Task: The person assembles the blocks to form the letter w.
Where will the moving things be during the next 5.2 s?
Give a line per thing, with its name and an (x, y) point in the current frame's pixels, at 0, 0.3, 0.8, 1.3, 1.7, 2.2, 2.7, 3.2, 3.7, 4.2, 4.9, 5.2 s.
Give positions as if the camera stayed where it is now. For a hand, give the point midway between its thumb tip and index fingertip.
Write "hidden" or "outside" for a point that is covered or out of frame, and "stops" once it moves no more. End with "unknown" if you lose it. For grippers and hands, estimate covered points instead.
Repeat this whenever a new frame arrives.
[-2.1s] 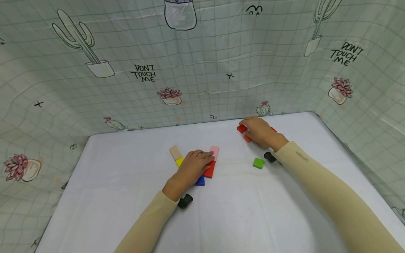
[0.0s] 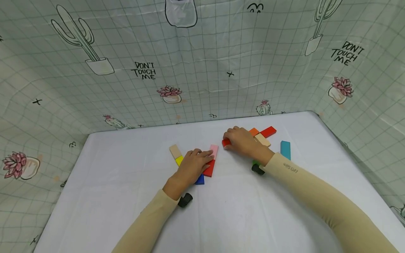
right hand: (225, 144) (224, 145) (224, 144) (222, 144) (222, 144) (223, 143) (239, 139) (253, 138) (261, 140) stops

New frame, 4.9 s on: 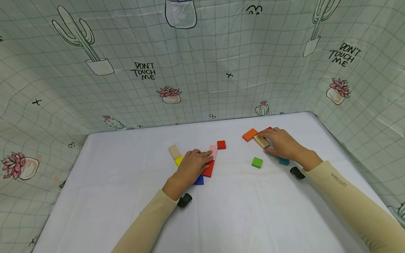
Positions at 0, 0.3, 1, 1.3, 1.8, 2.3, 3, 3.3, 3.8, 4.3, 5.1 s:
plain wooden rectangular block: (261, 141) (261, 141) (262, 144) (262, 144) (263, 146) (258, 146) (239, 151) (235, 152) stops
right hand: (262, 143) (261, 143) (260, 145) (260, 146) (261, 147) (257, 146) (238, 151) (235, 152) (234, 154) (234, 153) (242, 151)

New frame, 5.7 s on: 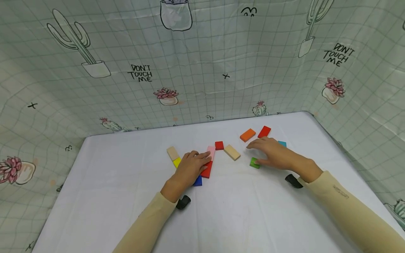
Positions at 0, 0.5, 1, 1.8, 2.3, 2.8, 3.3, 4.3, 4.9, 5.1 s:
red rectangular block: (265, 132) (265, 132) (265, 132) (265, 132) (264, 132) (260, 133) (246, 148) (246, 161) (247, 166) (248, 165)
right hand: (252, 155) (260, 154) (271, 140) (267, 133) (265, 134) (261, 135) (248, 148) (246, 162) (249, 165) (249, 166)

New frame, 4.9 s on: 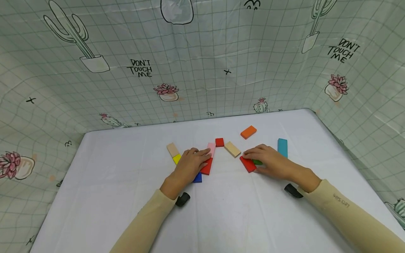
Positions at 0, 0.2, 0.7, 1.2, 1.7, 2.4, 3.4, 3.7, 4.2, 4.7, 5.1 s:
left hand: (211, 159) (211, 159) (211, 159) (211, 159) (211, 159) (214, 158) (243, 157) stops
right hand: (249, 163) (249, 163) (249, 163) (248, 162) (249, 161) (260, 156) (259, 159) (258, 160) (259, 160) (261, 163) (261, 165)

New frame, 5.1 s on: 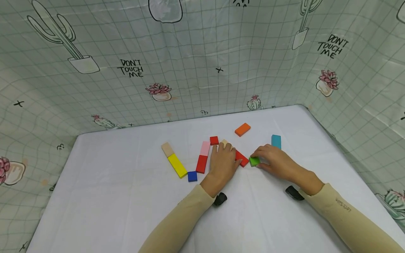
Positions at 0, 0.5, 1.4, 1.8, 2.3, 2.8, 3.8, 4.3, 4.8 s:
long teal block: (276, 142) (276, 142) (276, 142) (277, 146) (276, 146) (273, 147) (264, 149) stops
right hand: (255, 162) (255, 164) (268, 145) (273, 144) (274, 146) (272, 147) (264, 149) stops

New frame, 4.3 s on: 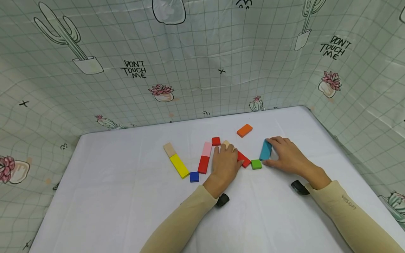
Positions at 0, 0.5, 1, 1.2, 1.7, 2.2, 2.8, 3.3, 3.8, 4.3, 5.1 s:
orange rectangular block: (244, 130) (244, 130) (244, 130) (244, 130) (244, 130) (244, 130) (244, 130) (243, 131) (244, 130) (252, 130) (274, 129)
right hand: (266, 150) (265, 151) (266, 151) (267, 145) (263, 137) (257, 134) (250, 130) (245, 132) (245, 131) (254, 131) (274, 129)

